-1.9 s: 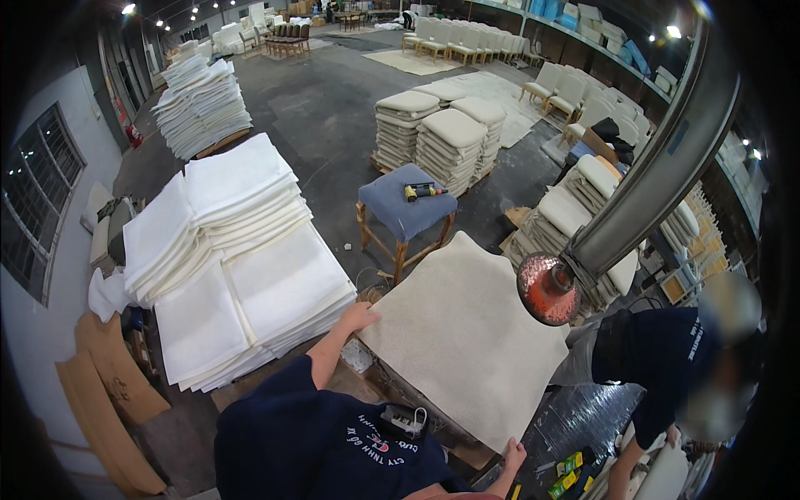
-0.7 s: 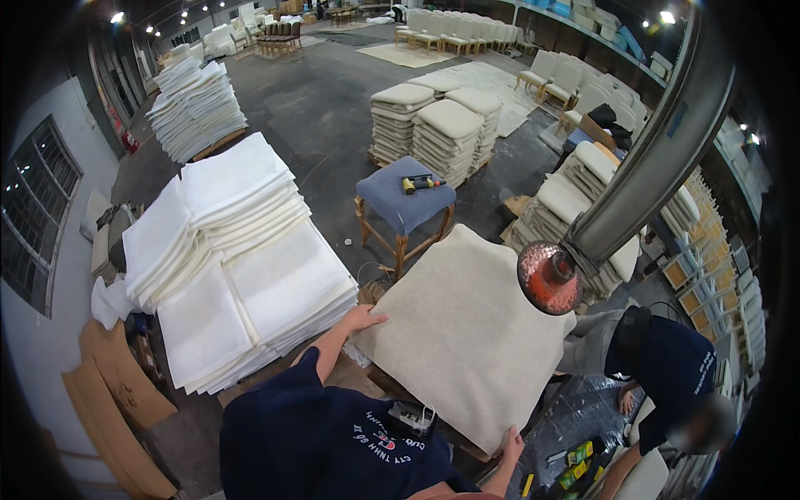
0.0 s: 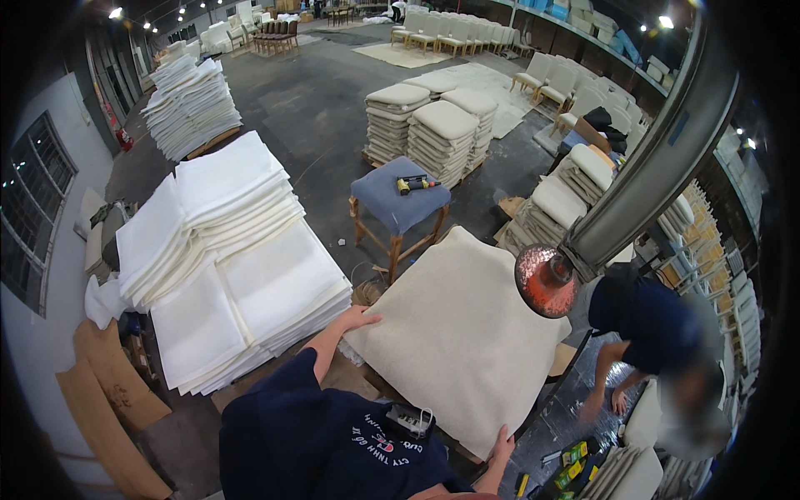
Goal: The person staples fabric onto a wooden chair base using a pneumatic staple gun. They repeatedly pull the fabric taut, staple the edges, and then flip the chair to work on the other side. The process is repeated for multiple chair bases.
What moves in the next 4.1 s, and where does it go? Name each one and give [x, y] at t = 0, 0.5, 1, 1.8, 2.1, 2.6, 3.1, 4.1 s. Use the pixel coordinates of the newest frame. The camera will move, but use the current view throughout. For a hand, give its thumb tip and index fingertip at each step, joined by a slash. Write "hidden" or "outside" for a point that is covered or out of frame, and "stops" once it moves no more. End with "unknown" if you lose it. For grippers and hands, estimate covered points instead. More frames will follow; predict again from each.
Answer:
left hand: [382, 319]/[374, 314] [384, 318]/[373, 299] [378, 318]/[368, 310] [370, 312]/[358, 312] [369, 304]/[358, 302] [374, 301]/[364, 299] [379, 304]/[364, 302] [305, 416]/[301, 417]

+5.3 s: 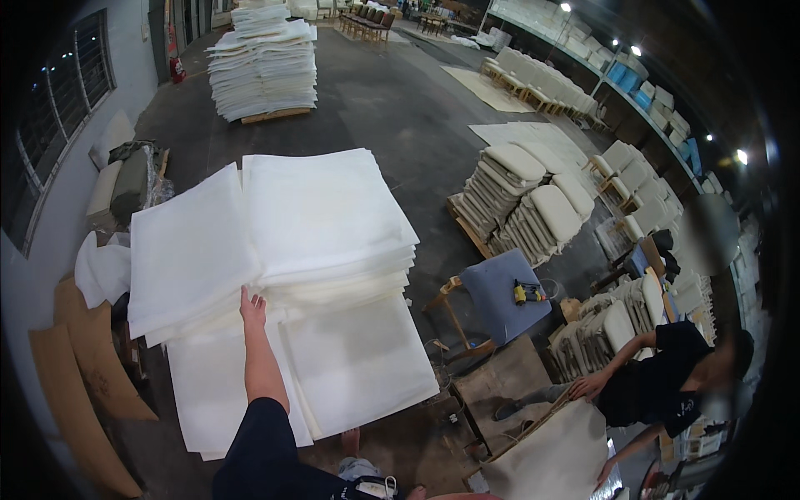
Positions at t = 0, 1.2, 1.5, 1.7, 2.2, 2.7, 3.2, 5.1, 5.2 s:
wooden seat base with white foam padding: [322, 212] [338, 213] [321, 294] [313, 364] [318, 361] [369, 398] [420, 351] [567, 463] [557, 465]
left hand: [243, 285]/[249, 294] [299, 163]/[298, 183] [289, 86]/[281, 127] [292, 102]/[273, 175] [382, 97]/[347, 99] [256, 469]/[259, 468] [301, 377]/[321, 364] [534, 459]/[521, 454] [525, 467]/[511, 455]
right hand: outside [452, 482]/[456, 477] [446, 396]/[458, 368] [425, 387]/[437, 355] [368, 478]/[359, 451] [420, 454]/[416, 429] [526, 426]/[510, 400] outside outside

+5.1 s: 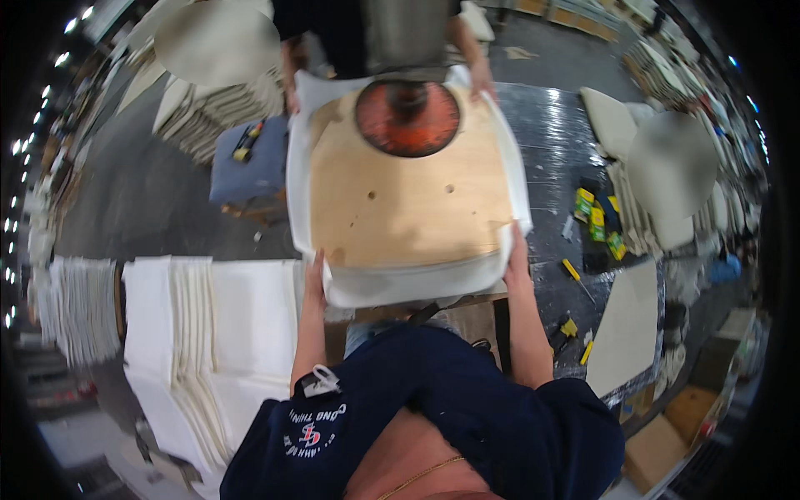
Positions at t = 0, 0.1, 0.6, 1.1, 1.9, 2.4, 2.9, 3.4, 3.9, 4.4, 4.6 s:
wooden seat base with white foam padding: [408, 181] [413, 189] [416, 200] [409, 201] [410, 198] [407, 198] [405, 199] [411, 200] [405, 200] [414, 203] [414, 200]
left hand: [319, 249]/[329, 247] [338, 254]/[334, 253] [331, 258]/[330, 263] [332, 260]/[325, 255] [348, 253]/[340, 263] [329, 224]/[311, 233] [331, 234]/[320, 245] [318, 224]/[314, 240] [314, 221]/[311, 240] [308, 225]/[302, 238] [309, 231]/[295, 226]
right hand: [517, 223]/[499, 220] [510, 230]/[497, 228] [495, 237]/[489, 243] [494, 234]/[494, 239] [502, 238]/[511, 247] [507, 200]/[520, 211] [507, 200]/[518, 209] [508, 199]/[519, 210] [506, 205]/[518, 217] [500, 211]/[508, 222] [497, 209]/[505, 220]

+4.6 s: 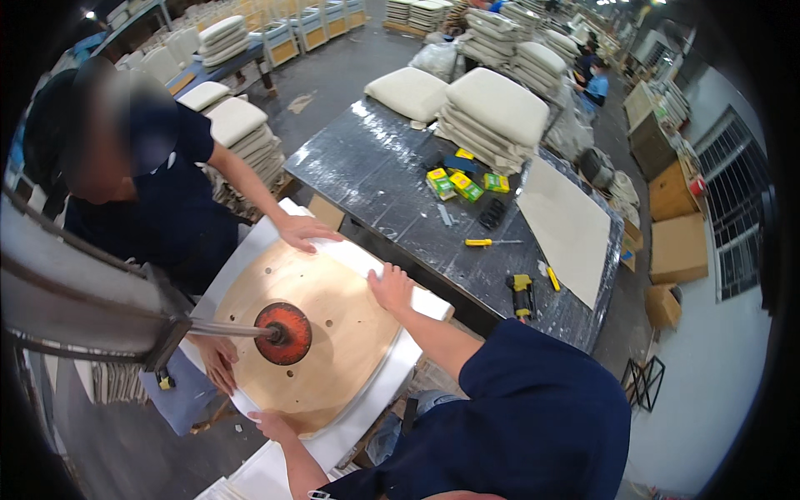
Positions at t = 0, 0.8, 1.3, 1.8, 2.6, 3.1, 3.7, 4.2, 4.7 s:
beige upholstery fabric sheet: hidden hidden [371, 375] [371, 375] [371, 375] [371, 375] [394, 344] [403, 340] [390, 342]
yellow and black pneumatic staple gun: [521, 294] [521, 294] [521, 294] [521, 294] [521, 294] [518, 294] [505, 310] [492, 329] [484, 318]
left hand: [261, 413]/[249, 417] [266, 412]/[254, 418] [259, 406]/[265, 422] [347, 376]/[341, 357] [349, 330]/[339, 321] [393, 318]/[373, 320] [405, 338]/[418, 336] [403, 322]/[407, 322] [381, 331]/[376, 333]
right hand: [372, 273]/[388, 273] [374, 273]/[392, 270] [374, 279]/[386, 266] [339, 333]/[326, 313] [468, 303]/[468, 294] [505, 307]/[521, 304] [503, 321]/[507, 321] [488, 344]/[493, 341] [484, 335]/[486, 321]

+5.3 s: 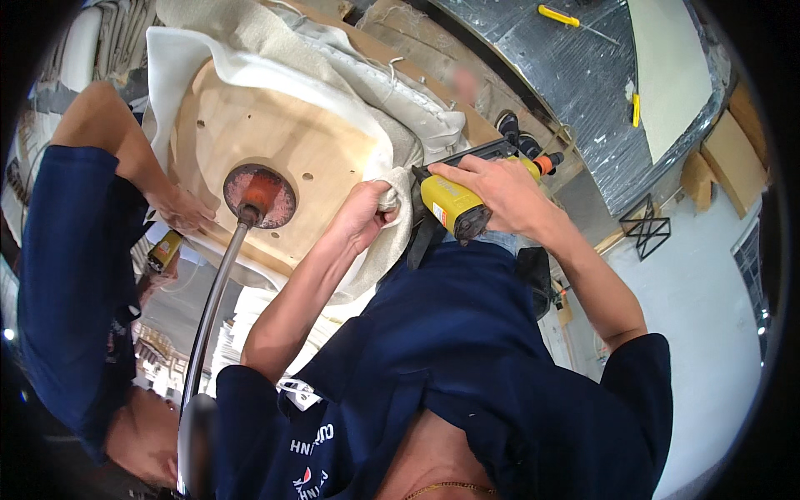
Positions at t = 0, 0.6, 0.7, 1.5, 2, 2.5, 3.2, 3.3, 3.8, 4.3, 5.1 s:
beige upholstery fabric sheet: [390, 219] [391, 221] [391, 222] [381, 252] [425, 226] [409, 227] [402, 240] [398, 237] [383, 270] [382, 271] [402, 199]
yellow and black pneumatic staple gun: [460, 200] [465, 188] [462, 189] [431, 176] [476, 157] [459, 134] [434, 136] [442, 128] [444, 122] [413, 114] [448, 116]
left hand: [389, 184]/[395, 186] [396, 183]/[400, 188] [395, 182]/[398, 189] [394, 128]/[388, 125] [406, 134]/[395, 141] [402, 145]/[396, 152] [399, 144]/[396, 149] [398, 141]/[395, 146] [413, 142]/[412, 145] [409, 134]/[406, 139] [404, 150]/[383, 142]
right hand: [470, 213]/[436, 166] [493, 208]/[436, 160] [491, 210]/[434, 162] [445, 189]/[421, 152] [488, 167]/[450, 134] [484, 144]/[423, 127] [465, 134]/[403, 134] [464, 130]/[406, 129] [463, 117]/[404, 127] [434, 105]/[383, 117] [464, 132]/[422, 97]

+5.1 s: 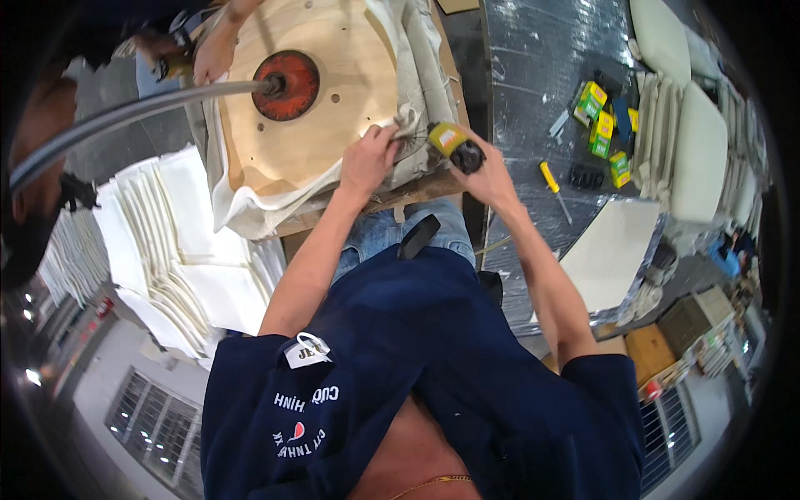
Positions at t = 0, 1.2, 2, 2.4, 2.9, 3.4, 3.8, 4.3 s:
beige upholstery fabric sheet: [400, 156] [381, 149] [394, 158] [370, 158] [369, 151] [362, 154] [372, 146] [369, 136]
yellow and black pneumatic staple gun: [456, 147] [426, 162] [440, 162] [424, 161] [419, 152] [391, 136] [434, 156] [441, 91]
left hand: [401, 147]/[395, 131] [413, 108]/[399, 106] [402, 140]/[388, 137] [406, 112]/[389, 116] [408, 103]/[398, 96] [410, 101]/[398, 94] [410, 97]/[398, 90] [291, 180]/[290, 175]
right hand: [454, 165]/[452, 126] [409, 173]/[426, 146] [422, 171]/[437, 157] [403, 170]/[413, 162] [398, 159]/[406, 161] [377, 151]/[391, 134] [411, 164]/[425, 157] [428, 109]/[436, 120]

